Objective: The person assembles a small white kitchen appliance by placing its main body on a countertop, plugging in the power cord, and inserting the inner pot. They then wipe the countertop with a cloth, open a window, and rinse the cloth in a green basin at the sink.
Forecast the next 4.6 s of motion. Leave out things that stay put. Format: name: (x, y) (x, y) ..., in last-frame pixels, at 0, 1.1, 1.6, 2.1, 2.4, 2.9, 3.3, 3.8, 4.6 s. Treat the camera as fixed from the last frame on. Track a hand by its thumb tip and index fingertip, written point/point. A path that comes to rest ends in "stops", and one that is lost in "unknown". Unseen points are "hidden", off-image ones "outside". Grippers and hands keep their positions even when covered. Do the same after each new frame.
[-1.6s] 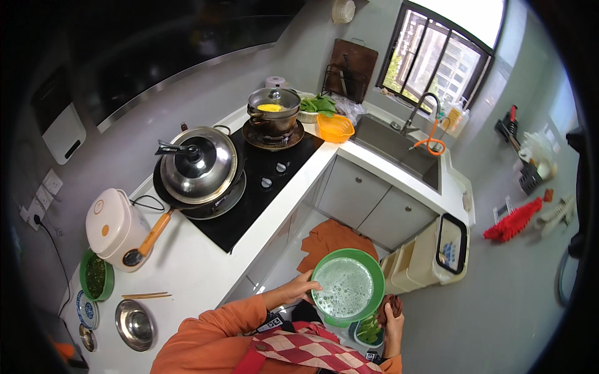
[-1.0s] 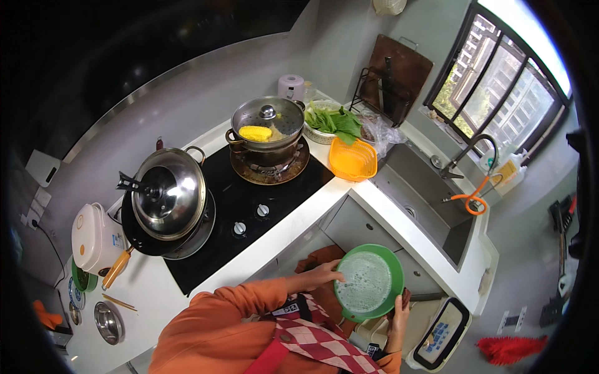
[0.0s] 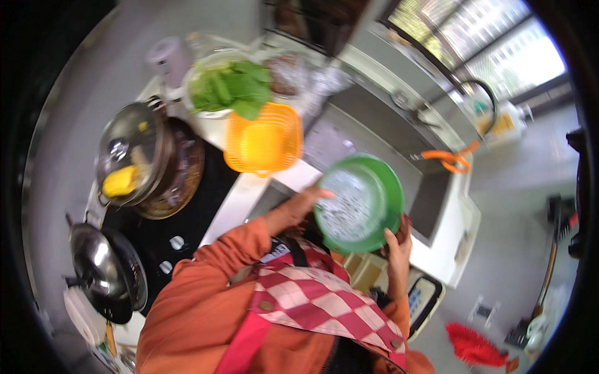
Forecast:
green plastic basin: (359, 203) (384, 180) (377, 177) (374, 168) (379, 160) (372, 161) (350, 145) (374, 156) (360, 133)
dark brown cloth: (402, 230) hidden hidden hidden hidden hidden (394, 204) (410, 214) (414, 213)
left hand: (330, 194)/(339, 190) (365, 172)/(356, 156) (352, 169)/(350, 152) (350, 152)/(354, 151) (361, 147)/(361, 151) (359, 148)/(360, 151) (340, 137)/(334, 135) (372, 145)/(369, 127) (357, 124)/(357, 105)
right hand: (388, 230)/(400, 214) (400, 197)/(393, 194) (400, 190)/(390, 185) (388, 180)/(384, 169) (390, 182)/(373, 174) (386, 177)/(371, 175) (404, 202)/(390, 200) (420, 213)/(410, 208) (424, 209)/(413, 206)

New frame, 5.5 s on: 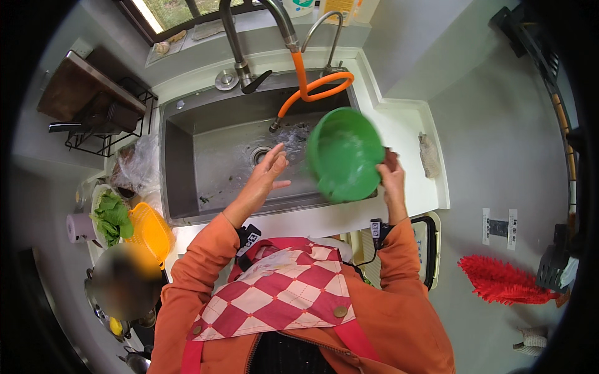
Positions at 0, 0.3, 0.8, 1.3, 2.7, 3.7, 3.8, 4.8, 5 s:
green plastic basin: (345, 154) (395, 140) stops
dark brown cloth: (389, 160) (423, 169) (284, 132) (256, 107) (266, 154) (271, 148) (272, 151) (280, 156) (273, 157)
left hand: (282, 160)/(282, 150) (274, 159)/(275, 156) (240, 160)/(245, 159) (224, 165)/(228, 165) (258, 137)/(271, 144) (248, 127)/(250, 129) (249, 128)/(250, 129) (269, 141)/(278, 144) (264, 140)/(273, 144)
right hand: (378, 167)/(383, 152) (412, 165)/(418, 160) (298, 138)/(301, 121) (264, 104)/(263, 93) (259, 150)/(262, 149) (285, 140)/(280, 146) (285, 146)/(282, 151) (282, 137)/(278, 141) (279, 145)/(275, 151)

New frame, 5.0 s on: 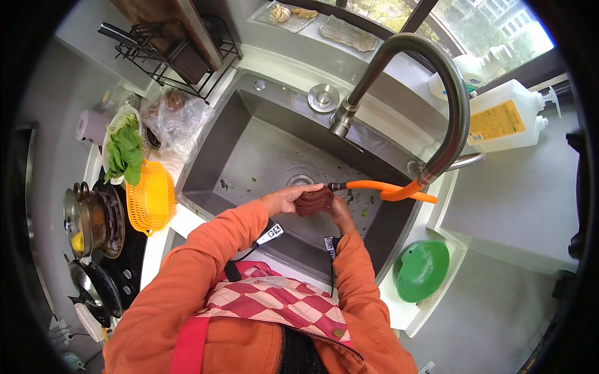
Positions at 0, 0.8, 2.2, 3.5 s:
dark brown cloth: (314, 200) (318, 194) (307, 218) hidden
left hand: (319, 185)/(323, 193) (324, 174)/(326, 178) (303, 220)/(305, 212) (297, 209)/(298, 203)
right hand: (326, 190)/(320, 191) (324, 194)/(319, 191) (305, 223)/(312, 218) (296, 213)/(300, 207)

